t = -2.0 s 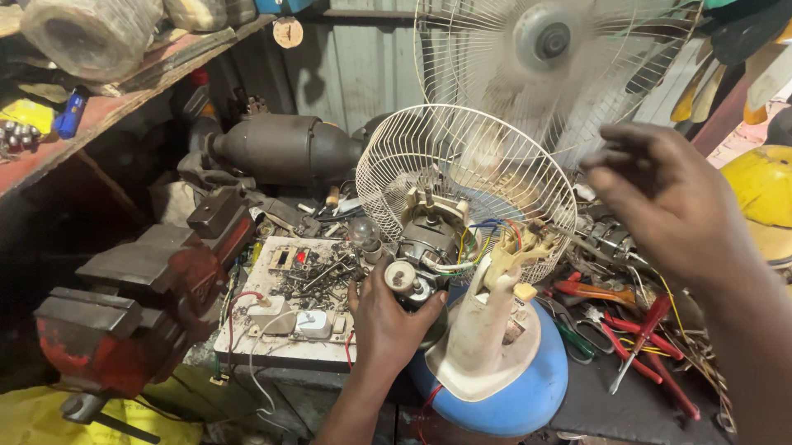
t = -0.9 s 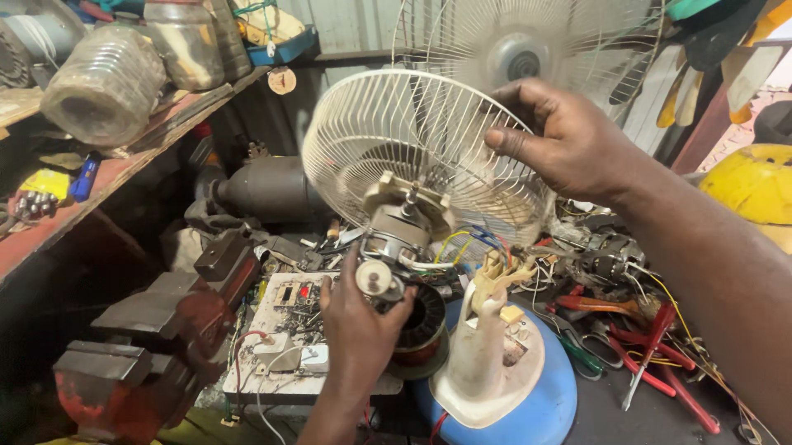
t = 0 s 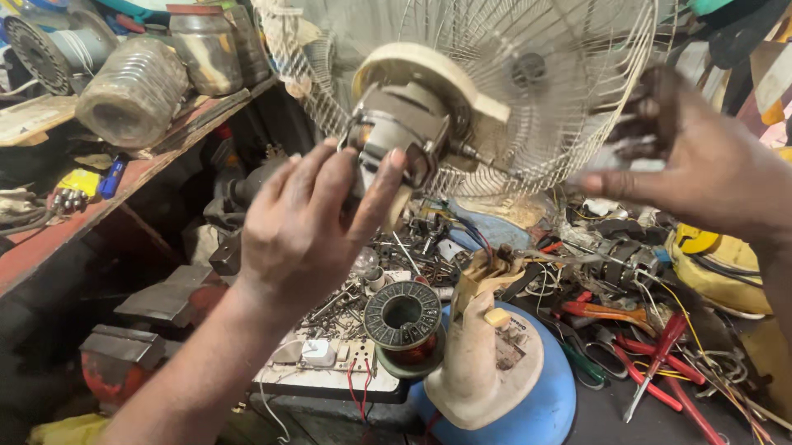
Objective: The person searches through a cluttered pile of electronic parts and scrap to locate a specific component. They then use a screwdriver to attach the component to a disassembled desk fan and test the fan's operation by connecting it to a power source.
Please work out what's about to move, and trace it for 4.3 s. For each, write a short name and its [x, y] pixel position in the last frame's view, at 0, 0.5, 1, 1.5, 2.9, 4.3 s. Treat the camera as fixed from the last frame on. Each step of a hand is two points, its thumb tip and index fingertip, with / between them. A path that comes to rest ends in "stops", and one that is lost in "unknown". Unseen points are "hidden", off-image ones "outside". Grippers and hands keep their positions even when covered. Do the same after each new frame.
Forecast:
fan motor with white wire grille: [427, 99] [485, 76] [542, 91] [535, 131] [531, 133] [535, 157]
blue and white fan base: [489, 368] [489, 368] [489, 368] [489, 368] [519, 396] [524, 383]
left hand: [380, 185]/[405, 142] [421, 158]/[455, 115] [442, 202]/[363, 131] [489, 260]/[503, 241] [578, 308]/[575, 270] [504, 334]/[530, 304]
right hand: [583, 188]/[616, 81] [592, 87]/[621, 66] [641, 128]/[699, 75] [631, 179]/[707, 132] [637, 187]/[723, 139] [638, 226]/[725, 191]

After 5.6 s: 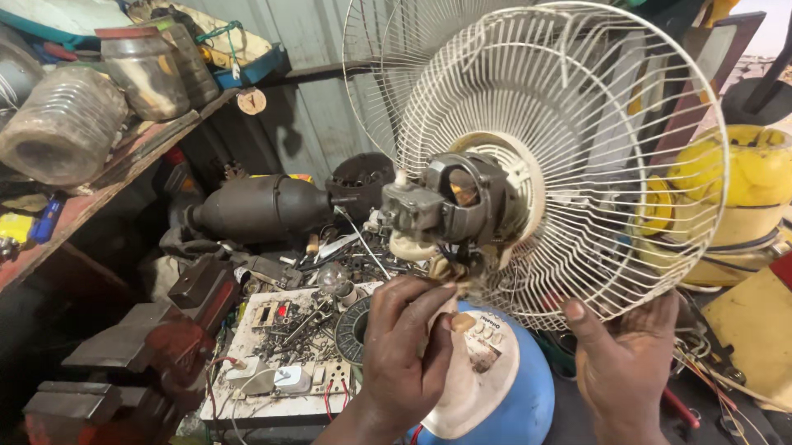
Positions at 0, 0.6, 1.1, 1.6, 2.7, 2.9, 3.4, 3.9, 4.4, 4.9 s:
fan motor with white wire grille: [501, 188] [504, 187] [486, 213] stops
blue and white fan base: [480, 371] [465, 385] stops
spool of copper wire: [354, 334] [354, 334] [354, 334] [362, 340] [266, 247] [272, 247] [309, 277] stops
left hand: [446, 321]/[449, 289] [406, 356]/[393, 316] [343, 399]/[328, 371] [353, 344]/[361, 345] [225, 244]/[243, 250] [253, 240]/[264, 248] [284, 284]/[275, 281] [331, 420]/[334, 408] [339, 405]/[345, 391] [365, 326]/[362, 323]
right hand: [574, 307]/[635, 264] [579, 315]/[647, 272] [639, 423]/[671, 406] outside/[559, 442] outside outside outside outside outside outside

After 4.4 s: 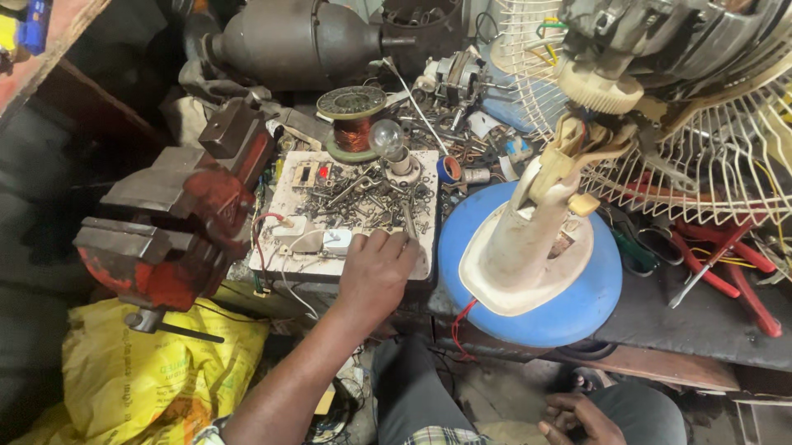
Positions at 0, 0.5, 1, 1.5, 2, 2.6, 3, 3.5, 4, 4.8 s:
fan motor with white wire grille: [681, 56] [681, 56] [681, 56] [681, 56] [681, 56] [681, 56] [681, 56] [707, 33] [659, 26] outside
left hand: [405, 261]/[411, 247] [444, 178]/[443, 174] [445, 94]/[445, 87] [418, 121]/[421, 101] [367, 275]/[356, 249] [384, 278]/[362, 247] [505, 297]/[481, 230] [544, 294]/[536, 225] [573, 300]/[533, 235] [578, 299]/[522, 226]
right hand: [543, 421]/[553, 403] [534, 423]/[542, 402] [538, 408]/[545, 387] [551, 394]/[556, 367] [523, 421]/[524, 386] [527, 422]/[530, 395] [551, 373]/[595, 338] [549, 365]/[587, 329] [583, 347]/[601, 299] [606, 269]/[615, 250]

